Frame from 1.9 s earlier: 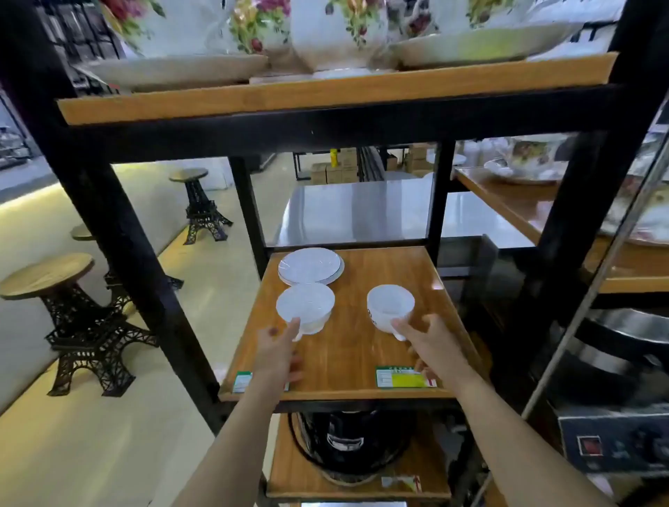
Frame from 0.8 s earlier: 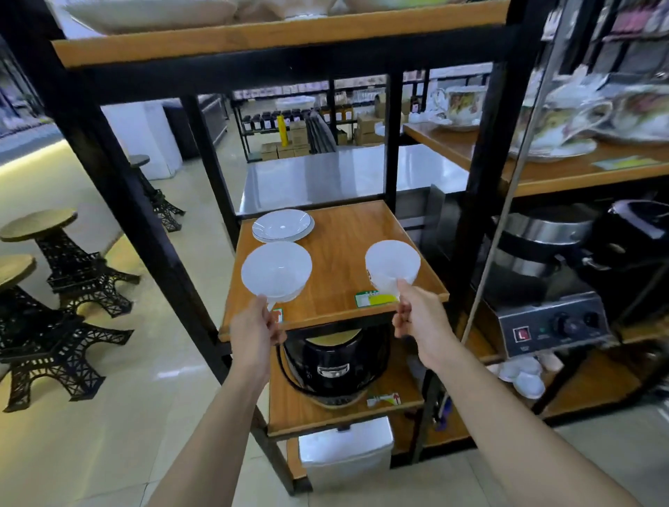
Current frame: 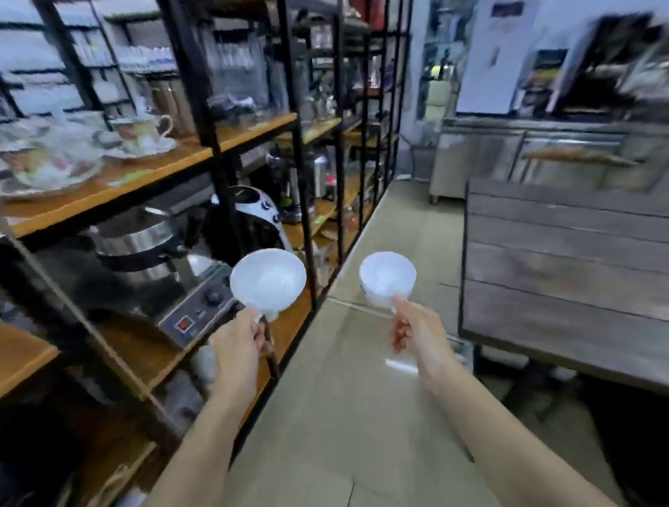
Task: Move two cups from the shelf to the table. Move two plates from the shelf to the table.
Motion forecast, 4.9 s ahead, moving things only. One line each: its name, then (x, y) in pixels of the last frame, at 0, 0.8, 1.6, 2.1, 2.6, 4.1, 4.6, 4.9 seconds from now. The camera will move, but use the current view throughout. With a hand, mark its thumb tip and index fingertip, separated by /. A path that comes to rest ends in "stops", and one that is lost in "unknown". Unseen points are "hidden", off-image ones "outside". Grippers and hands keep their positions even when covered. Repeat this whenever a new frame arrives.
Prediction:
wide white cup: (268, 281) (512, 258) (527, 256) (521, 258) stops
small white cup: (387, 278) (606, 288) (594, 269) (589, 277) (600, 269) hidden hidden hidden
left hand: (253, 309)/(260, 326) (502, 264)/(510, 270) (526, 270)/(534, 272) (529, 269)/(527, 277) (511, 256)/(499, 266) outside outside outside
right hand: (392, 298)/(396, 317) (612, 289)/(606, 301) (594, 277)/(595, 281) (591, 281)/(587, 293) (609, 251)/(612, 256) outside outside outside

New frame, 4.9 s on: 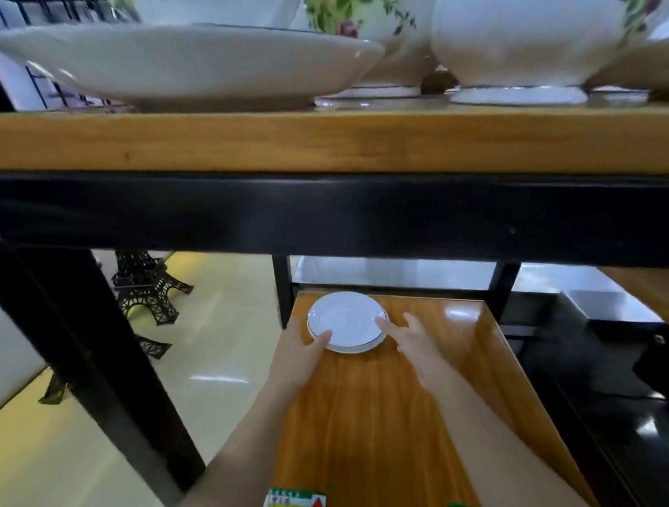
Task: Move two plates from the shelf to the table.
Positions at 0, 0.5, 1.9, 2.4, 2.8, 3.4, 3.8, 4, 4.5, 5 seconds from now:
white saucer with dark rim: (347, 319) (349, 333) outside hidden hidden hidden hidden hidden hidden hidden
plain white plate: (350, 341) (349, 354) outside hidden hidden hidden hidden hidden hidden hidden
left hand: (331, 328)/(311, 313) (321, 336)/(319, 330) outside unknown
right hand: (374, 314)/(401, 311) (372, 336)/(374, 323) outside unknown

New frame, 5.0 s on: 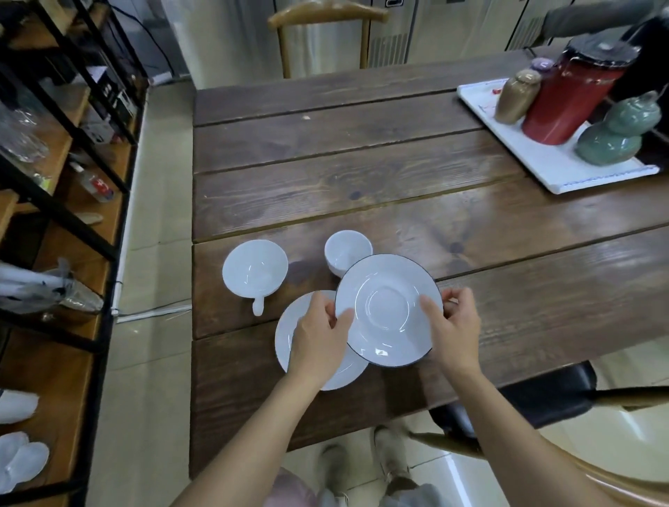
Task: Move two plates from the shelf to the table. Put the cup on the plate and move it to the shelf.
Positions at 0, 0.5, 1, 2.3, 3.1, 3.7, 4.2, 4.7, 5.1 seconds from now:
wide white cup: (255, 270) (255, 270) (255, 270) (255, 270) (255, 270) (255, 270) (259, 269) (307, 291) (325, 321)
small white cup: (347, 251) (347, 251) (347, 251) (417, 251) (449, 286) (455, 288) stops
white saucer with dark rim: (389, 309) (445, 297) (447, 302) stops
left hand: (349, 305)/(337, 316) (405, 307)/(400, 303) (394, 292)/(393, 300) (404, 219)/(402, 233) (441, 255)/(438, 269) (262, 215)/(221, 207) (236, 269)/(243, 262) (278, 259)/(282, 278) (302, 283)/(301, 306)
right hand: (421, 296)/(434, 299) (470, 283)/(480, 284) (480, 267)/(485, 274) (433, 220)/(433, 229) (470, 262)/(465, 273) (325, 239)/(335, 237) (267, 244)/(264, 259) (311, 259)/(319, 273) (329, 286)/(336, 297)

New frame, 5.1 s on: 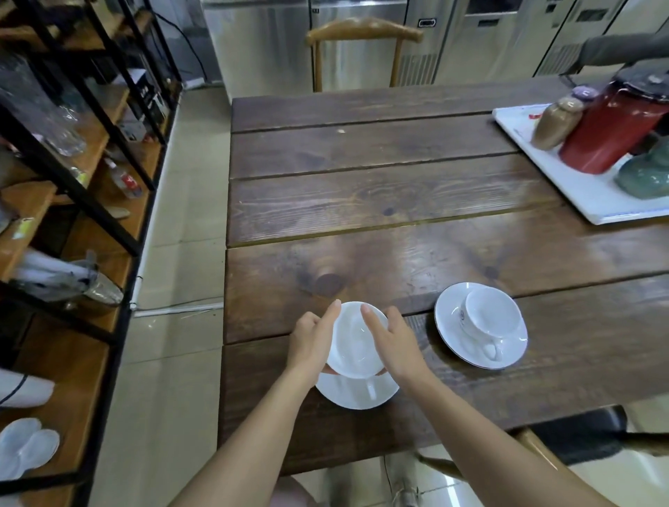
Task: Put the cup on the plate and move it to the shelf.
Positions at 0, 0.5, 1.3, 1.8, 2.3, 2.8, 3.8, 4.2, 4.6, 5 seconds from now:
wide white cup: (356, 339) (357, 343) (353, 342) (289, 391) outside hidden hidden hidden hidden hidden
plain white plate: (358, 377) (358, 377) (350, 368) (299, 426) outside hidden hidden hidden hidden hidden
left hand: (337, 298)/(333, 321) (334, 303)/(325, 328) (328, 340)/(309, 339) (256, 402)/(239, 398) outside unknown
right hand: (365, 304)/(368, 315) (372, 311)/(375, 326) (367, 321)/(376, 327) (310, 354)/(320, 346) outside unknown

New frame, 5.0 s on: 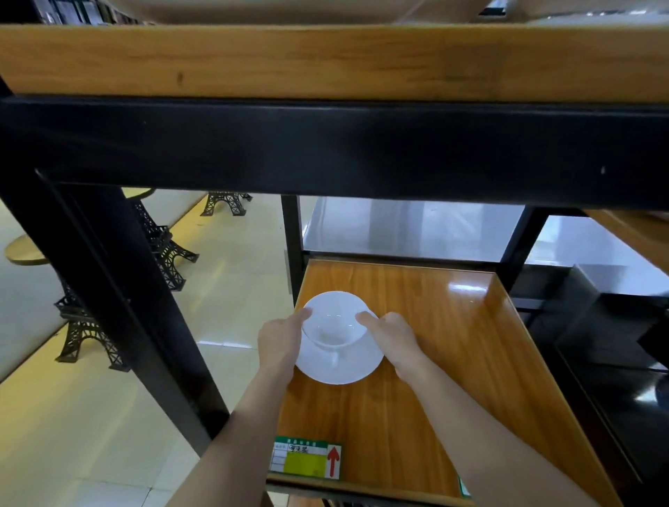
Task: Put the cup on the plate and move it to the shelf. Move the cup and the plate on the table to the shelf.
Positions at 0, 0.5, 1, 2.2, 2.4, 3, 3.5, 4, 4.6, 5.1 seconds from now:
left hand: (308, 308)/(301, 325) (304, 306)/(288, 325) (344, 331)/(306, 297) unknown
right hand: (356, 314)/(365, 323) (353, 307)/(374, 315) (388, 341)/(416, 288) unknown

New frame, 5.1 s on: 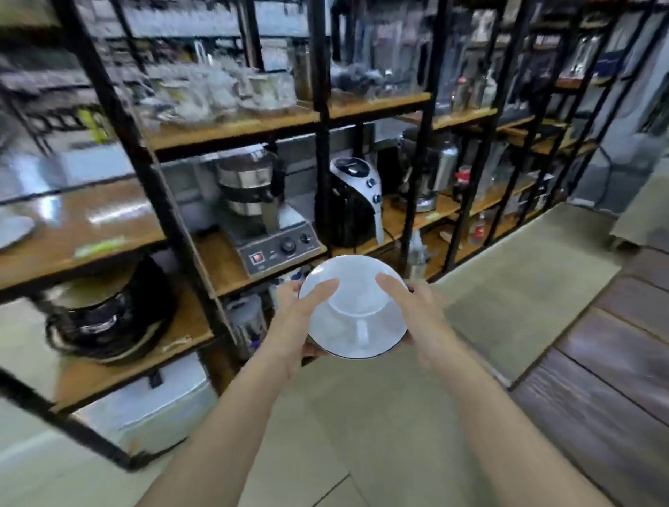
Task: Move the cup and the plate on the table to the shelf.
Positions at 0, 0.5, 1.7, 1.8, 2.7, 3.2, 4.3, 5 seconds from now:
small white cup: (356, 289) (129, 242) (77, 201) (76, 198) stops
white saucer with dark rim: (354, 312) (137, 262) (83, 214) (82, 211) stops
plain white plate: (10, 231) (10, 231) (10, 231) (10, 231) (10, 231) (10, 231) (10, 231) outside
left hand: (336, 279)/(317, 282) (99, 230)/(103, 243) (62, 196)/(62, 211) (62, 194)/(58, 207) (38, 181)/(59, 194) (14, 169)/(29, 181) outside outside
right hand: (379, 274)/(386, 281) (146, 227)/(170, 237) (89, 192)/(106, 202) (90, 191)/(107, 201) (86, 175)/(87, 186) (76, 164)/(91, 169) (3, 203)/(17, 212) (10, 229)/(20, 226)

